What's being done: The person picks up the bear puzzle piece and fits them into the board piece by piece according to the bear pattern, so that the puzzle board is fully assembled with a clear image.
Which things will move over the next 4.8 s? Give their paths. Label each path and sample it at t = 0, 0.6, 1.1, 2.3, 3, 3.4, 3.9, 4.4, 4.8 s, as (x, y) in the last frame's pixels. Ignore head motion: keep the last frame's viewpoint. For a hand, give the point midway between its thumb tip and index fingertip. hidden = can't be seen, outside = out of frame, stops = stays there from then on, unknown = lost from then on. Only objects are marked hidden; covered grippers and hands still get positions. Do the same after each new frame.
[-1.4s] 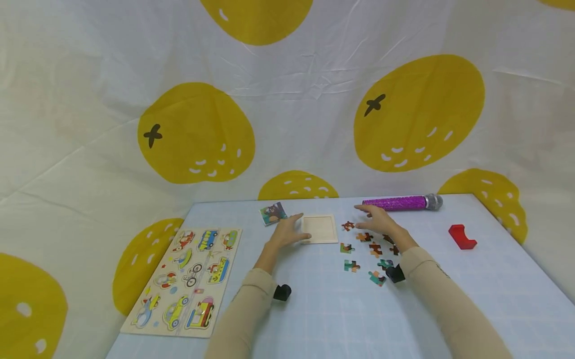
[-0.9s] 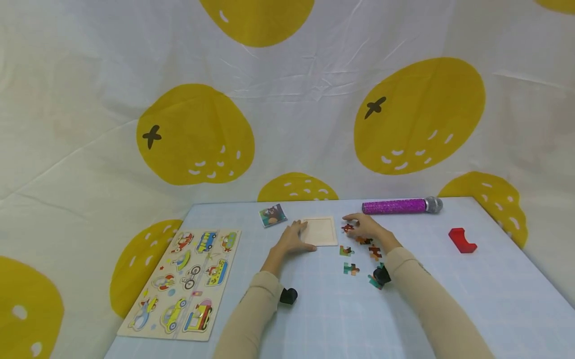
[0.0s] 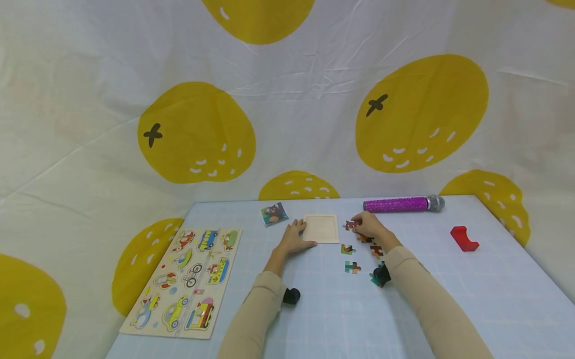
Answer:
red-brown jigsaw piece: (350, 225) (340, 218) (323, 218) stops
dark purple corner jigsaw piece: (390, 239) (390, 239) (390, 239) (390, 239) (390, 239) (390, 239) (389, 238) (386, 238) (384, 228)
right hand: (352, 226) (342, 217) (324, 219) (335, 216) (394, 240) (398, 248) (394, 246) (392, 245) (389, 233)

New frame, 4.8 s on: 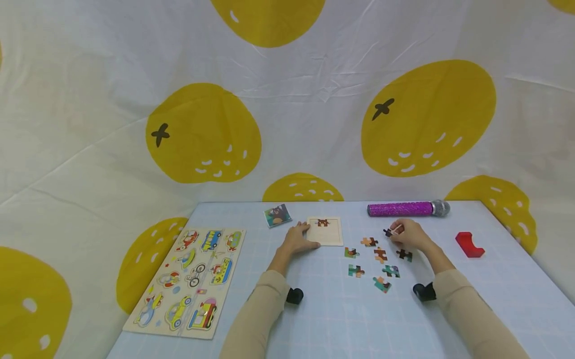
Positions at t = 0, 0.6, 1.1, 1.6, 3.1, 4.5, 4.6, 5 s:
dark purple corner jigsaw piece: (388, 231) (383, 210) (378, 205) (380, 200) (331, 219) stops
right hand: (393, 237) (387, 209) (383, 202) (381, 199) (328, 222) (329, 225) stops

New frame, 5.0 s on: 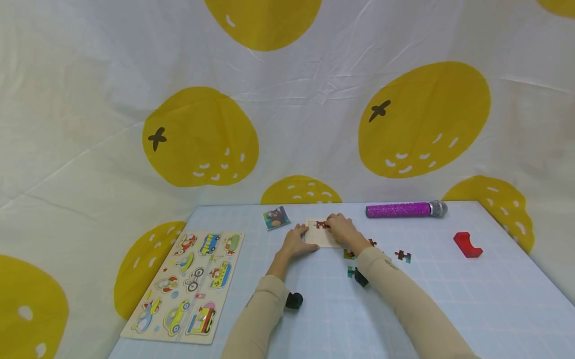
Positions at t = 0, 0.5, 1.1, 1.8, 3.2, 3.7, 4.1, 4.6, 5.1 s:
left hand: (312, 238) (313, 238) (319, 232) (323, 235) stops

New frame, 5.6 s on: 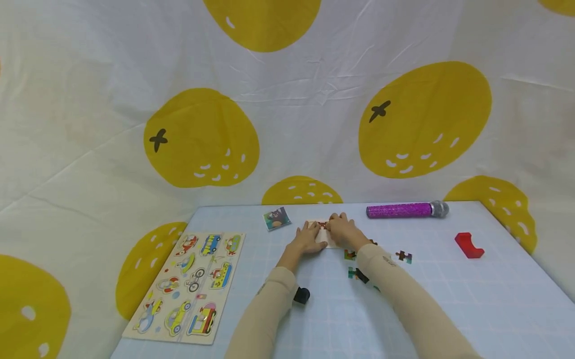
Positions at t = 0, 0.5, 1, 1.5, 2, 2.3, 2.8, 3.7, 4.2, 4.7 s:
right hand: (330, 234) (331, 235) (329, 232) (330, 229) (329, 235) (334, 230) (334, 230) (337, 227) (337, 228) (351, 226)

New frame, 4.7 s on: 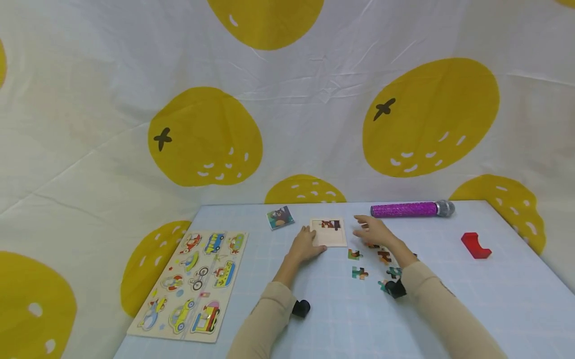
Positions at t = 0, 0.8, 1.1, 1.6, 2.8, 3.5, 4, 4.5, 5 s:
orange and brown jigsaw piece: hidden (373, 243) (373, 243) (372, 244) (361, 209) (330, 238) stops
right hand: (355, 225) (407, 256) (389, 247) (373, 248) (362, 210) (328, 241) stops

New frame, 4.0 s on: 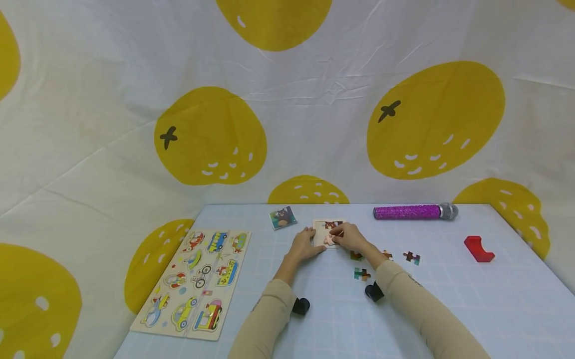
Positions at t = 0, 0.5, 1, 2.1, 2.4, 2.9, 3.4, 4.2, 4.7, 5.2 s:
green corner jigsaw piece: (357, 255) (357, 255) (357, 255) (356, 254) (355, 232) (354, 209) (353, 206) (320, 223) stops
right hand: (331, 238) (330, 245) (330, 241) (359, 258) (357, 233) (359, 209) (357, 204) (323, 223) stops

